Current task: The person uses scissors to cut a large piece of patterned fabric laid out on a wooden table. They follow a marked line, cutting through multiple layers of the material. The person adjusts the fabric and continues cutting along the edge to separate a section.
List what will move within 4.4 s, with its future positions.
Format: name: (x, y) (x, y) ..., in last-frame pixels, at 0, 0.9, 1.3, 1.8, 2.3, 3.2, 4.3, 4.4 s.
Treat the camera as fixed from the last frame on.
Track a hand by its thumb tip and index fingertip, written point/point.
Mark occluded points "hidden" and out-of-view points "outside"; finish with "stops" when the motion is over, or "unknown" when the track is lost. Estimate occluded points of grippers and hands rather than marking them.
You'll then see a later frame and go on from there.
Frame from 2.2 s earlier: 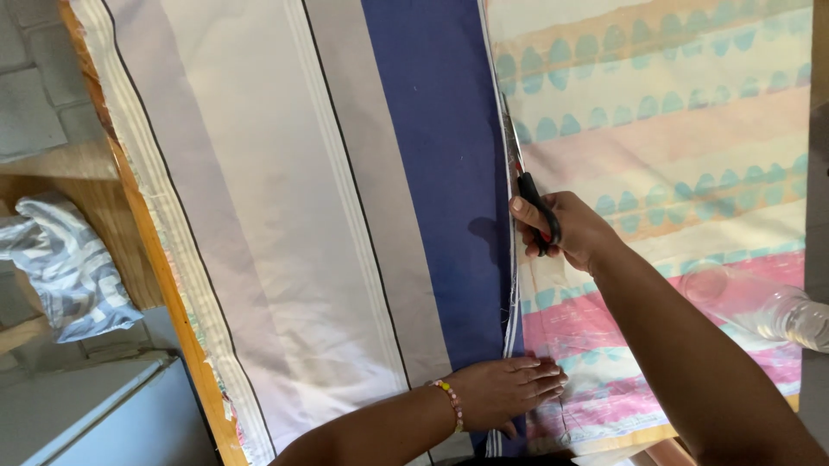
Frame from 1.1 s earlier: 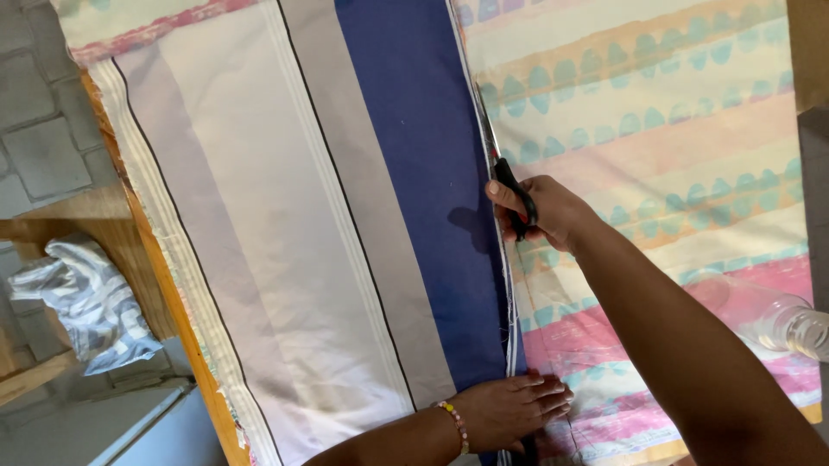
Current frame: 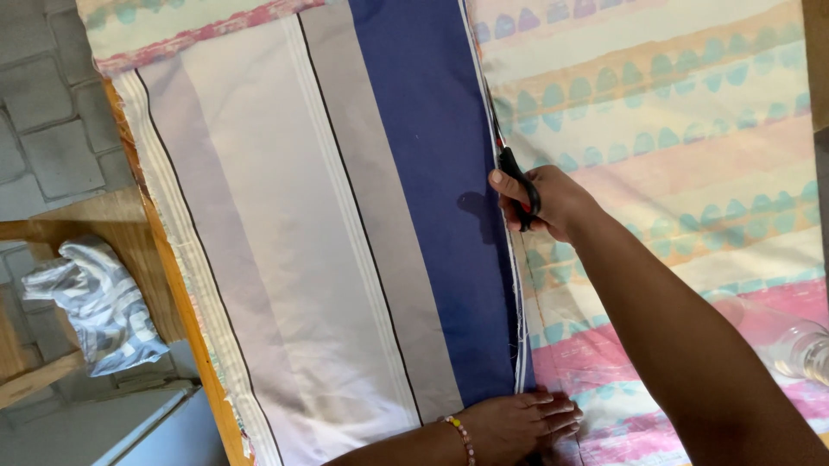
black and red scissors: (505, 153) (502, 154) (508, 149) (506, 141) (504, 135) (498, 130) (493, 111) (492, 106)
navy, grey and white striped fabric: (332, 246) (341, 255) (348, 259) (321, 256) stops
left hand: (544, 450)/(578, 428) outside (339, 49)/(354, 38) (500, 267)/(518, 237) (524, 375)/(570, 302) (526, 381)/(565, 305) stops
right hand: (487, 172)/(508, 210) (487, 177)/(515, 216) (490, 174)/(517, 210) (491, 163)/(509, 200) (497, 153)/(506, 190) (495, 148)/(502, 185) (482, 130)/(505, 167) (481, 122)/(501, 164)

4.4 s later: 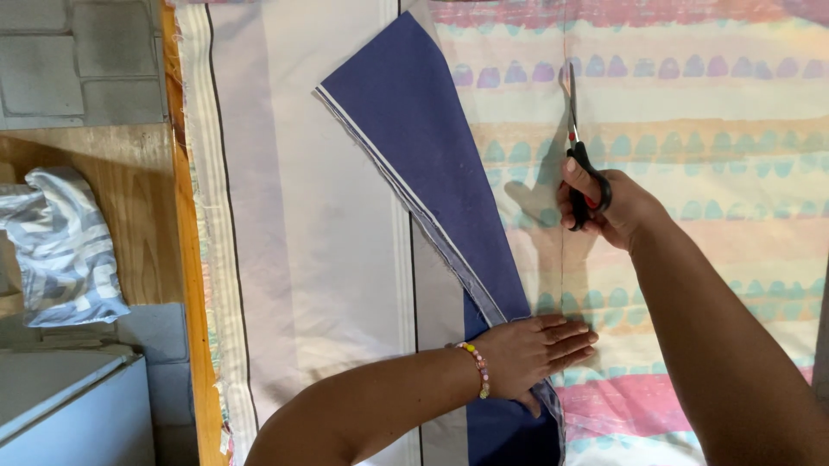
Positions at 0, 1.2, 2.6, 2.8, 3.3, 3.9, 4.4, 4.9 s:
black and red scissors: (575, 145) (574, 108) (579, 71) (582, 56) (582, 46) (582, 43) (582, 44) (576, 196)
left hand: (540, 420)/(594, 351) (538, 410)/(594, 352) (559, 376)/(595, 357) (560, 374)/(596, 357) (556, 379)/(595, 359) (557, 380)/(594, 357) (555, 383)/(593, 357) (485, 359)/(508, 315)
right hand: (564, 158)/(564, 202) (560, 122)/(564, 168) (567, 78)/(568, 130) (570, 64)/(571, 120) (569, 53)/(574, 115) (566, 51)/(571, 108) (566, 49)/(569, 103) (549, 238)/(563, 245)

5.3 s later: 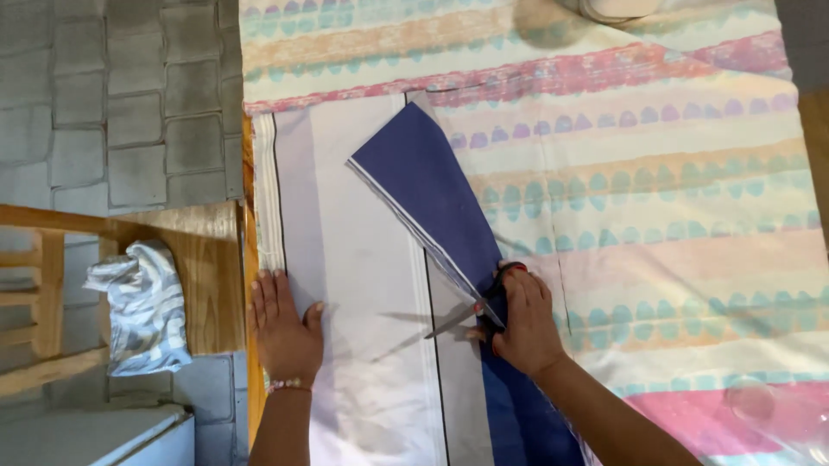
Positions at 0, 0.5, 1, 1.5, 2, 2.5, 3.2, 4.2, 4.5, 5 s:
black and red scissors: (479, 309) (498, 309) (481, 314) (481, 319) (379, 347) (380, 335) (385, 338) (449, 112) (450, 102) (443, 78)
pastel patterned fabric: (570, 168) (570, 168) (570, 168) (570, 168) (570, 168) (570, 168) (570, 168) (570, 168) (570, 168) (527, 162)
left hand: (322, 302)/(280, 272) (323, 304)/(278, 276) (304, 307)/(284, 279) (303, 305)/(294, 278) (297, 313)/(284, 278) (283, 307)/(275, 285) (337, 68)/(357, 51) (483, 71)/(523, 56) (487, 61)/(528, 46) (496, 50)/(502, 35)
right hand: (493, 327)/(504, 274) (479, 342)/(513, 282) (489, 351)/(509, 303) (494, 357)/(508, 306) (380, 379)/(399, 343) (376, 378)/(404, 340) (362, 346)/(426, 323) (441, 141)/(488, 106) (441, 128)/(492, 93) (421, 64)/(398, 78)

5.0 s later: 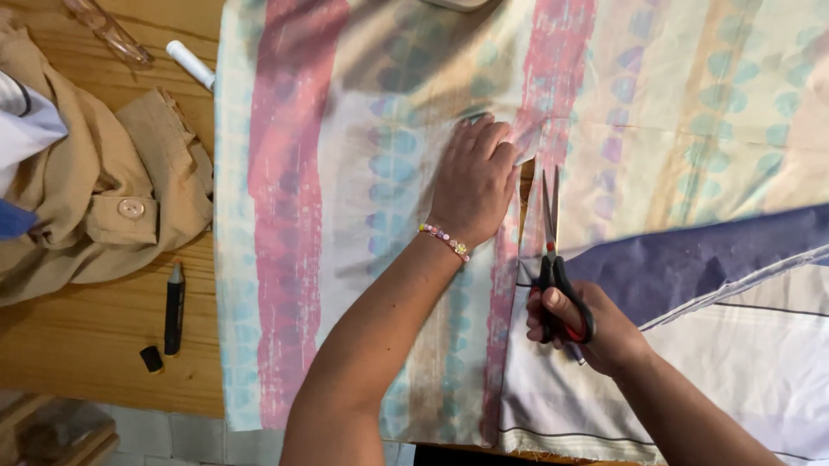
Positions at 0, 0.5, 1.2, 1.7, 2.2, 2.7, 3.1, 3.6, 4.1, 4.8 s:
black and red scissors: (552, 255) (542, 203) (549, 226) (549, 177) (547, 160) (547, 158) (628, 218) (687, 150) (679, 138) (676, 132)
pastel patterned fabric: (596, 129) (601, 126) (607, 125) (611, 124) (611, 126) (613, 125) (608, 126) (601, 122) (592, 127) (589, 126)
left hand: (516, 168)/(508, 159) (509, 158)/(500, 165) (519, 154)/(512, 149) (514, 151)/(508, 146) (512, 149)/(510, 147) (512, 146)/(510, 145) (526, 138)/(531, 131) (553, 134)/(555, 130) stops
right hand: (546, 287)/(533, 308) (533, 223)/(520, 256) (540, 253)/(536, 285) (536, 199)/(527, 233) (530, 184)/(530, 219) (533, 181)/(530, 220) (623, 260)/(639, 268) (718, 204)/(742, 174) (720, 177)/(745, 153) (718, 172)/(740, 150)

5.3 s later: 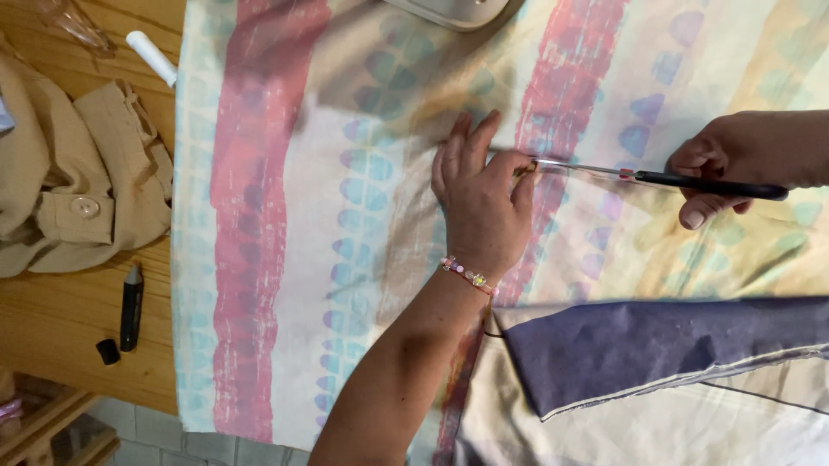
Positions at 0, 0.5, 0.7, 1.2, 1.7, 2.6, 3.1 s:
black and red scissors: (644, 176) (641, 168) (651, 165) (637, 162) (627, 167) (734, 386) outside
pastel patterned fabric: (589, 158) (580, 157) (583, 157) (582, 153) (583, 155) (601, 194) (606, 213)
left hand: (531, 172)/(530, 166) (509, 160)/(508, 161) (505, 159)/(504, 161) (522, 149)/(519, 156) (523, 149)/(521, 156) (519, 240)/(522, 256) (538, 282)/(521, 267)
right hand: (676, 228)/(708, 199) (679, 221)/(716, 184) (690, 216)/(726, 179) (672, 210)/(712, 168) (654, 221)/(683, 196) unknown

